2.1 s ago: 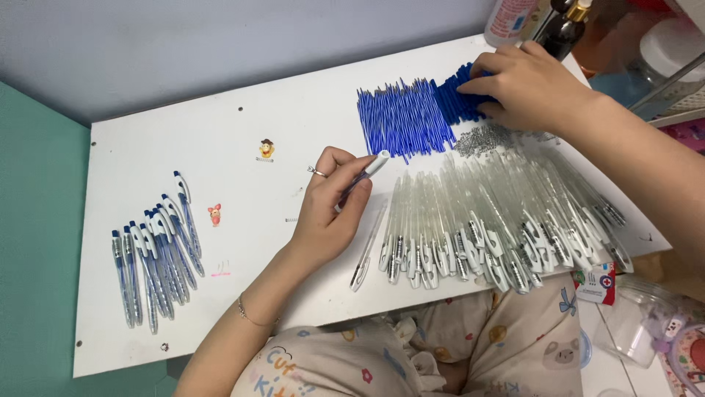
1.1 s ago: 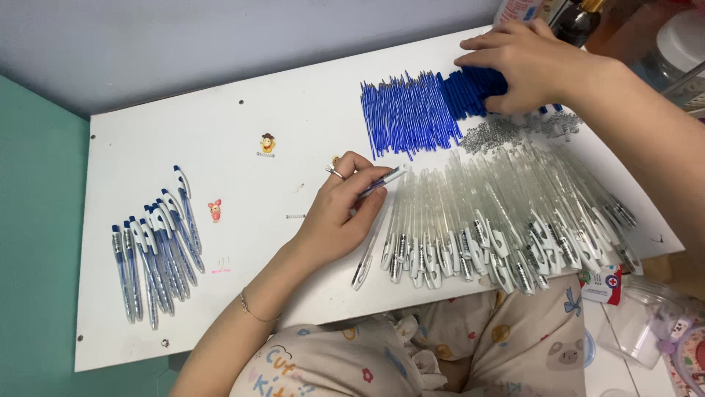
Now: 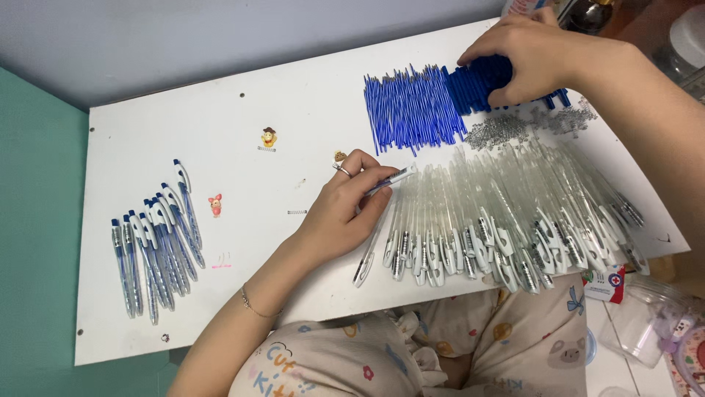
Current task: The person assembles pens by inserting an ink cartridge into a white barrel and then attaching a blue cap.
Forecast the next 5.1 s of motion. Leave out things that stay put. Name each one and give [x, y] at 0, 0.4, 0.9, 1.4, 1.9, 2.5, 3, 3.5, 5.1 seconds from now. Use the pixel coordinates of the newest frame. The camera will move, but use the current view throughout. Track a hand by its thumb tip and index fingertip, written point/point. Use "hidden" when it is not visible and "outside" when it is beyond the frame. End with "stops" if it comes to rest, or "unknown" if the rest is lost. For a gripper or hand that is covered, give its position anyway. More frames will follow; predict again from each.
clear pen barrel with white clip: [381, 185] [381, 186] [381, 187] [380, 182] [377, 189] [382, 196] [384, 201] [394, 210] hidden
dark blue pen cap plunger: hidden hidden hidden [465, 88] [462, 144] [458, 174] [438, 189] [439, 157] hidden
left hand: [386, 191]/[398, 175] [387, 191]/[399, 176] [388, 191]/[399, 177] [389, 189]/[395, 169] [381, 194]/[390, 171] [379, 197]/[388, 175] [379, 202]/[389, 180] [386, 214]/[412, 186] [218, 232]/[218, 219]
right hand: [493, 102]/[462, 64] [484, 113]/[458, 65] [481, 113]/[463, 66] [471, 98]/[453, 82] [482, 132]/[453, 139] [467, 176]/[444, 173] [440, 193]/[411, 177] [437, 162]/[426, 147] [583, 267]/[571, 261]

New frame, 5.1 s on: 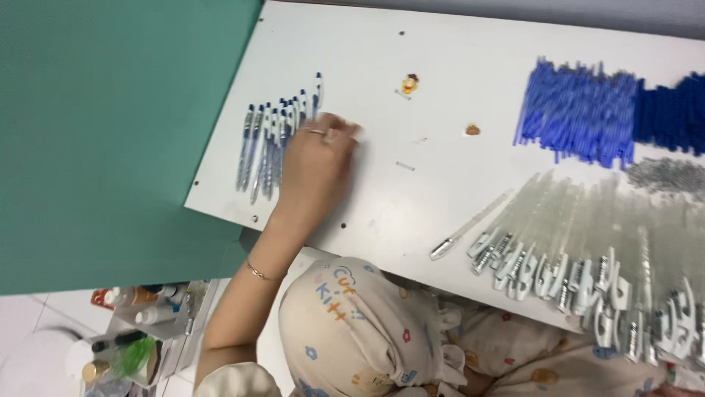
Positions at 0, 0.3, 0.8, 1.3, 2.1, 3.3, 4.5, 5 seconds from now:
clear pen barrel with white clip: [473, 224] [473, 224] [473, 224] [473, 224] [473, 224] [473, 224] [543, 136] [571, 166]
blue striped ink cartridge: hidden hidden hidden [528, 104] [534, 111] [600, 261] [592, 293] [562, 278]
small metal spring: [405, 167] hidden hidden hidden hidden [594, 234] hidden hidden
left hand: [347, 146]/[353, 134] [411, 157]/[413, 158] [517, 122]/[506, 125] [502, 117]/[497, 117] [515, 106]/[505, 101] [619, 218]/[636, 215] [529, 151]/[511, 155] [553, 143]/[557, 154]
right hand: [682, 366]/[669, 352] outside/[600, 386] [545, 388]/[532, 377] [547, 390]/[535, 383] [553, 384]/[541, 377] [577, 298]/[571, 282] [569, 309]/[596, 302] [556, 303]/[568, 286]

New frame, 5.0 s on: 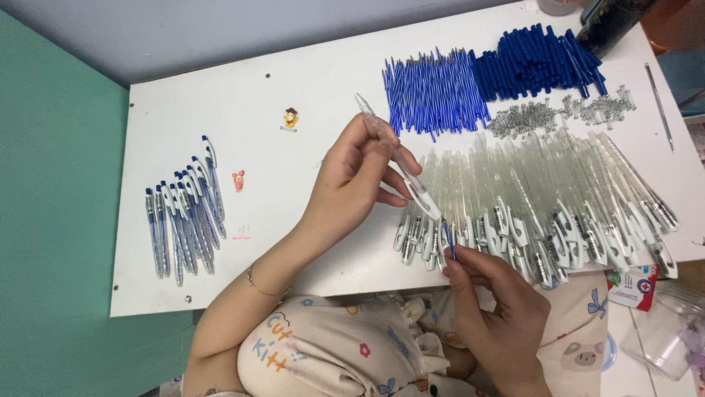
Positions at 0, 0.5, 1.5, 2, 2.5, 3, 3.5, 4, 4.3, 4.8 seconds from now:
clear pen barrel with white clip: [398, 157] [405, 162] [464, 199] [467, 202] [463, 194] [464, 194] [446, 169] [443, 185] stops
blue striped ink cartridge: [451, 245] [454, 245] [459, 204] [463, 204] [459, 196] [460, 198] [444, 172] [445, 186] stops
dark blue pen cap plunger: hidden hidden hidden hidden [585, 71] [583, 66] [639, 49] [501, 131] [469, 143] [452, 128]
left hand: [387, 140]/[394, 147] [395, 146]/[400, 152] [447, 215]/[462, 211] [452, 217]/[472, 209] [447, 207]/[468, 199] [447, 208]/[468, 200] [434, 185]/[450, 169] [439, 196]/[450, 184] stops
right hand: [454, 268]/[457, 249] [463, 265]/[462, 251] [653, 77]/[647, 70] [596, 66]/[602, 50] [592, 63]/[593, 56] [592, 62]/[594, 62] [608, 57]/[595, 51] [500, 120]/[497, 123] [457, 143]/[463, 139] [432, 120]/[448, 134]

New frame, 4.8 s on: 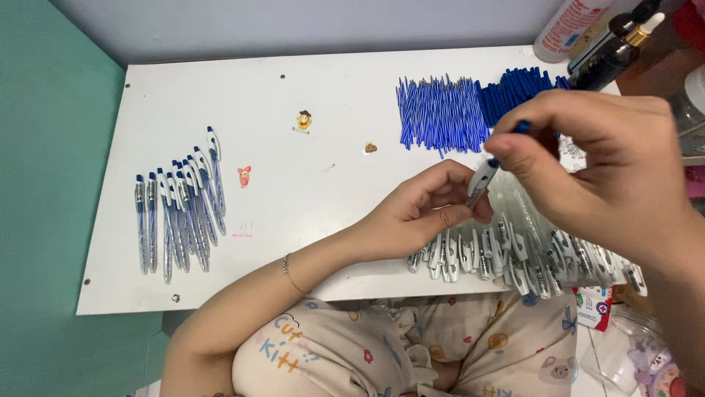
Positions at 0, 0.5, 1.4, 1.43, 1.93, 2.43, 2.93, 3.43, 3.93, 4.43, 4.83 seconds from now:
clear pen barrel with white clip: [474, 196] [474, 198] [470, 204] [470, 204] [441, 144] hidden hidden hidden hidden hidden hidden
blue striped ink cartridge: [473, 198] [473, 200] [469, 206] [469, 206] [438, 151] hidden hidden hidden hidden hidden hidden
dark blue pen cap plunger: [508, 144] [496, 143] [482, 154] [481, 154] [471, 76] hidden hidden hidden hidden hidden hidden
blue striped ink cartridge: hidden hidden hidden hidden hidden hidden hidden hidden [393, 120] [408, 97] [566, 322]
left hand: [468, 210]/[480, 196] [469, 215]/[473, 200] [466, 219]/[468, 202] [466, 219]/[468, 202] [438, 175]/[437, 148] [151, 249]/[151, 249] [199, 210]/[202, 205] [280, 144]/[297, 138] [388, 134]/[378, 142] [390, 117]/[383, 138] [523, 308]/[521, 310]
right hand: [491, 135]/[501, 150] [481, 140]/[485, 156] [472, 143]/[473, 135] [472, 143]/[473, 136] [544, 176]/[538, 132] [590, 304]/[602, 278] [559, 334]/[573, 311] [548, 343]/[556, 324] [534, 340]/[539, 320] [531, 341]/[533, 324] [527, 311]/[519, 289]

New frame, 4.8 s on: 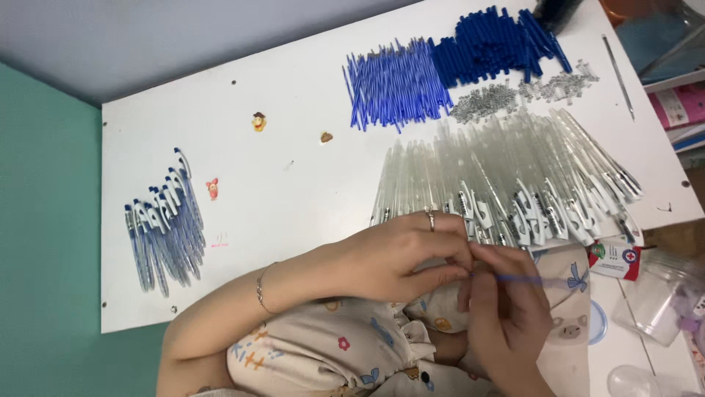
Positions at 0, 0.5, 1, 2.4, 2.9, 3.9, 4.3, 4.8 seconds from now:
blue striped ink cartridge: [518, 279] [440, 241] [448, 240] [528, 284] [530, 293] hidden hidden [366, 162]
clear pen barrel with white clip: hidden hidden hidden [494, 200] [487, 200] [381, 152] [379, 150] [357, 157]
dark blue pen cap plunger: hidden hidden hidden hidden hidden hidden [545, 42] outside
left hand: [463, 272]/[465, 273] [433, 196]/[460, 183] [438, 200]/[464, 188] [536, 255]/[535, 257] [528, 269]/[524, 272] [386, 157]/[393, 136] [386, 156]/[390, 131] [346, 147]/[330, 127]
right hand: [486, 272]/[476, 250] [438, 268]/[428, 243] [443, 262]/[433, 240] [525, 292]/[520, 277] [528, 295]/[517, 278] [529, 69]/[553, 62] [542, 65]/[568, 74] outside

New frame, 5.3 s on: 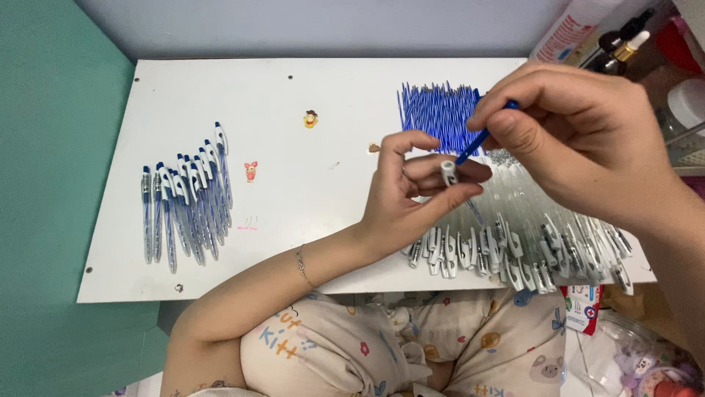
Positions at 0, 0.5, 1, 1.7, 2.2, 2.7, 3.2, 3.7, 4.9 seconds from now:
blue striped ink cartridge: [469, 201] hidden hidden hidden [453, 181] [440, 180] [441, 179] hidden hidden
clear pen barrel with white clip: [462, 191] [455, 185] [451, 185] [453, 188] [464, 165] [453, 166] [455, 165] [191, 148] hidden
dark blue pen cap plunger: [486, 133] [462, 145] [452, 148] [454, 156] [501, 109] [495, 115] [500, 115] [207, 94] hidden
left hand: [471, 194]/[438, 152] [472, 202]/[441, 154] [467, 205]/[426, 167] [469, 207]/[427, 166] [471, 194]/[486, 184] [462, 182]/[480, 163] [463, 181]/[479, 166] [195, 192]/[198, 165] [467, 108]/[428, 96]
right hand: [494, 117]/[476, 125] [457, 134]/[453, 139] [443, 149]/[442, 154] [445, 168]/[439, 169] [495, 102]/[506, 80] [487, 111]/[492, 95] [497, 111]/[490, 103] unknown

